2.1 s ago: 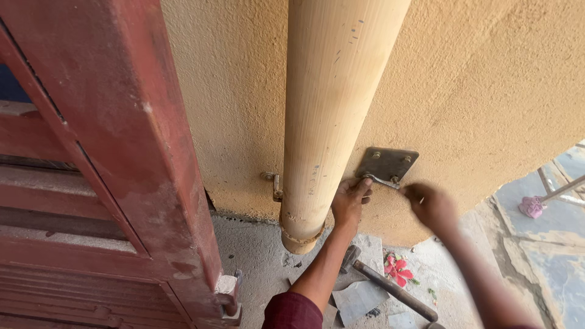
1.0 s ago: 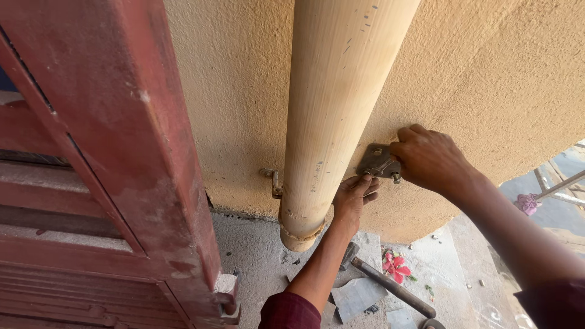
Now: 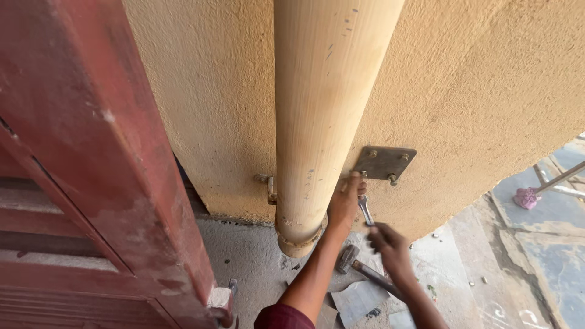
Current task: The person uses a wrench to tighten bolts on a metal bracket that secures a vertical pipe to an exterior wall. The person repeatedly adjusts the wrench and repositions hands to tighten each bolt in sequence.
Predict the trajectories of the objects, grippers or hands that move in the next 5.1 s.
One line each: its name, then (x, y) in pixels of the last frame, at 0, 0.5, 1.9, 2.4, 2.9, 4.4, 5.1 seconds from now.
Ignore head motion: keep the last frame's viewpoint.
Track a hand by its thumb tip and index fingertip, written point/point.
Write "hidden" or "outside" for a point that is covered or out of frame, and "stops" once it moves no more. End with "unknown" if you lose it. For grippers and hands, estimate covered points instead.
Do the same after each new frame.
steel open-end wrench: (367, 216) (379, 166) (380, 167) (364, 163) (379, 165) (375, 165) (378, 187)
left hand: (358, 171)/(365, 178) (362, 176)/(367, 176) (364, 171)/(368, 173) (364, 171)/(362, 167) (360, 169)/(356, 164) (360, 169)/(362, 168) (368, 170)/(363, 170)
right hand: (374, 228)/(367, 224) (398, 166)/(391, 161) (390, 159)/(392, 156) (371, 152)/(364, 143) (393, 160)/(396, 160) (395, 161)/(387, 157) (386, 195)/(379, 191)

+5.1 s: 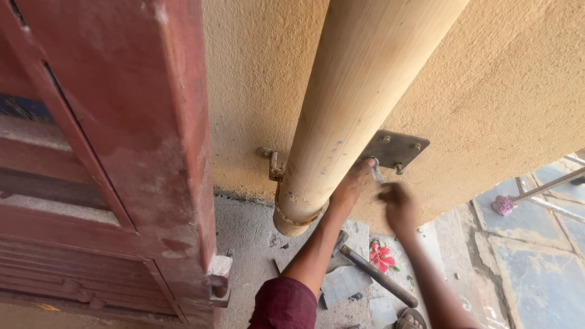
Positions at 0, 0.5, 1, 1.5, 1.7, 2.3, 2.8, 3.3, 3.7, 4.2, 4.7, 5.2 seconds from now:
steel open-end wrench: (378, 178) (406, 182) (386, 155) (368, 177) (362, 184) (366, 205) (382, 157) (379, 155) (363, 170) (391, 163) (376, 156) (379, 173)
left hand: (373, 159)/(366, 159) (360, 159)/(364, 161) (364, 161)/(366, 160) (368, 159)/(364, 167) (357, 155)/(360, 164) (356, 158)/(361, 159) (361, 161)/(363, 160) (363, 160)/(362, 158) (359, 156)/(360, 157) (365, 163)/(362, 163) (363, 160)/(360, 157) (364, 161)/(353, 157)
right hand: (386, 187)/(379, 182) (417, 190)/(418, 188) (408, 149)/(401, 151) (352, 191)/(347, 183) (362, 195)/(353, 195) (376, 217)/(369, 211) (411, 154)/(401, 152) (403, 154)/(396, 145) (349, 199)/(341, 193) (419, 164)/(415, 161) (397, 152)/(389, 143) (392, 180)/(390, 181)

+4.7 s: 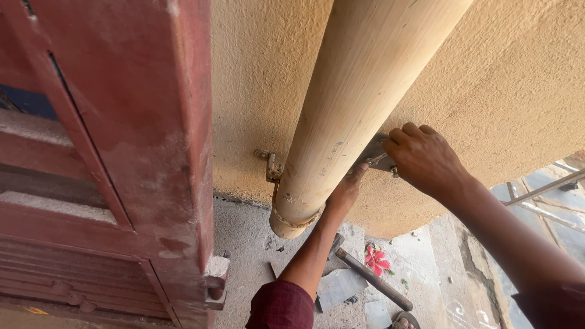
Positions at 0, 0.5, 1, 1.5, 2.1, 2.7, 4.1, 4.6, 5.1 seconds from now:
steel open-end wrench: (379, 158) (379, 177) (388, 165) (374, 158) (362, 160) (375, 163) (384, 171) (399, 193) (414, 213)
brass-coloured hex bolt: (368, 161) (368, 163) (362, 161) (365, 165) hidden hidden (371, 159) (359, 178) (368, 166)
left hand: (366, 162)/(363, 159) (368, 162)/(356, 158) (362, 169)/(363, 169) (367, 167)/(361, 167) (363, 164)/(359, 167) (360, 173)/(356, 170) (368, 165)/(365, 178) (375, 171)/(362, 191) (378, 181)/(377, 181)
right hand: (400, 156)/(393, 147) (392, 183)/(389, 185) (416, 167)/(412, 166) (385, 152)/(378, 143) (381, 149)/(366, 141) (389, 162)/(395, 152) (390, 175)/(403, 186) (330, 207)/(332, 204) (423, 221)/(424, 220)

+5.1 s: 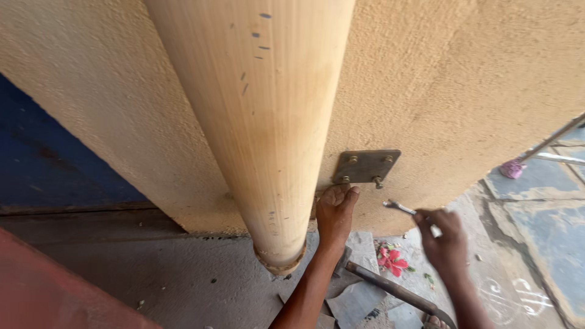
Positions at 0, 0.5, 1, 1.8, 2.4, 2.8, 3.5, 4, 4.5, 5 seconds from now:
steel open-end wrench: (405, 209) (406, 181) (392, 179) (388, 183) (392, 180) (388, 180) (392, 178) (396, 177) (391, 174) (397, 179)
brass-coloured hex bolt: (378, 183) (371, 179) (372, 181) (371, 180) (373, 176) (368, 175) (374, 180) (374, 176) (376, 175) (379, 179)
left hand: (356, 189)/(356, 187) (367, 184)/(376, 183) (366, 183)/(374, 181) (373, 180)/(380, 188) (379, 183)/(379, 182) (378, 184)/(374, 180) (377, 199)/(371, 196) (383, 192)/(386, 182) (371, 181)/(381, 177) (379, 185)/(384, 178)
right hand: (416, 217)/(418, 214) (419, 181)/(421, 178) (403, 177)/(408, 178) (397, 180)/(413, 188) (396, 186)/(414, 190) (388, 183)/(411, 192) (363, 217)/(356, 227) (412, 181)/(411, 180) (403, 176)/(405, 171) (401, 176)/(409, 170)

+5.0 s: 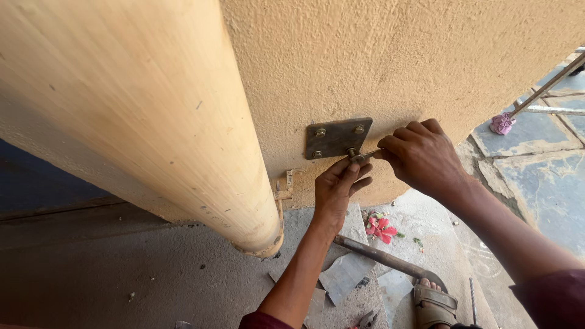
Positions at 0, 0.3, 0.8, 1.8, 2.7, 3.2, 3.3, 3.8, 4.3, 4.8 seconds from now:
steel open-end wrench: (371, 154) (369, 150) (364, 148) (372, 152) (356, 149) (364, 152) (364, 148) (354, 170) (368, 150) (364, 148)
brass-coloured hex bolt: (354, 155) (352, 150) (348, 149) (351, 152) (347, 150) (346, 146) (349, 140) (350, 140) (347, 150) (348, 148)
left hand: (353, 161)/(360, 153) (353, 158)/(358, 153) (353, 158)/(358, 154) (356, 160)/(357, 154) (351, 157)/(354, 150) (345, 150)/(346, 146) (347, 151)/(344, 148) (349, 166)/(347, 163) (342, 159)/(347, 151) (351, 158)/(353, 151)
right hand: (374, 151)/(383, 144) (375, 149)/(381, 143) (374, 147)/(377, 143) (379, 152)/(383, 147) (366, 150)/(368, 139) (359, 145)/(381, 153) (363, 147)/(372, 159) (352, 177)/(354, 193) (374, 153)/(387, 149) (372, 150)/(386, 145)

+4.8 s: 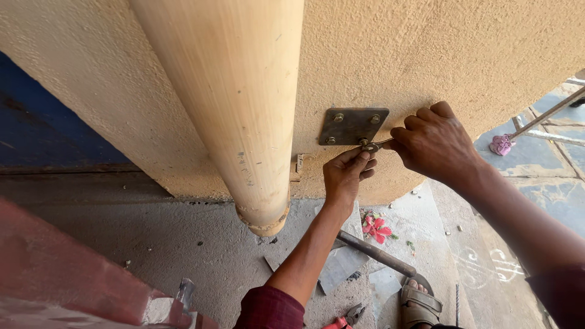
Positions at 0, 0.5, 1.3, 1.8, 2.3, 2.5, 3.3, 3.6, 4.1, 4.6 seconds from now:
steel open-end wrench: (382, 144) (382, 144) (384, 144) (382, 141) (382, 144) (381, 152) (358, 171) (350, 181) (396, 157) (377, 147)
brass-coloured hex bolt: (365, 144) (367, 145) (368, 145) (368, 142) (365, 140) (369, 142) (362, 163) (363, 162) (365, 152) (366, 150)
left hand: (366, 155)/(368, 149) (369, 155)/(372, 152) (371, 152)/(374, 149) (370, 151)/(373, 149) (367, 145)/(367, 146) (370, 146)/(364, 147) (355, 267)/(349, 253) (350, 279)/(346, 266) (364, 164)/(370, 161) (369, 159)/(373, 154)
right hand: (390, 146)/(404, 143) (384, 150)/(403, 146) (392, 147)/(409, 145) (385, 151)/(403, 139) (384, 136)/(403, 149) (376, 150)/(386, 165) (357, 169)/(341, 187) (351, 183)/(332, 195) (402, 159)/(402, 152) (396, 144)/(394, 149)

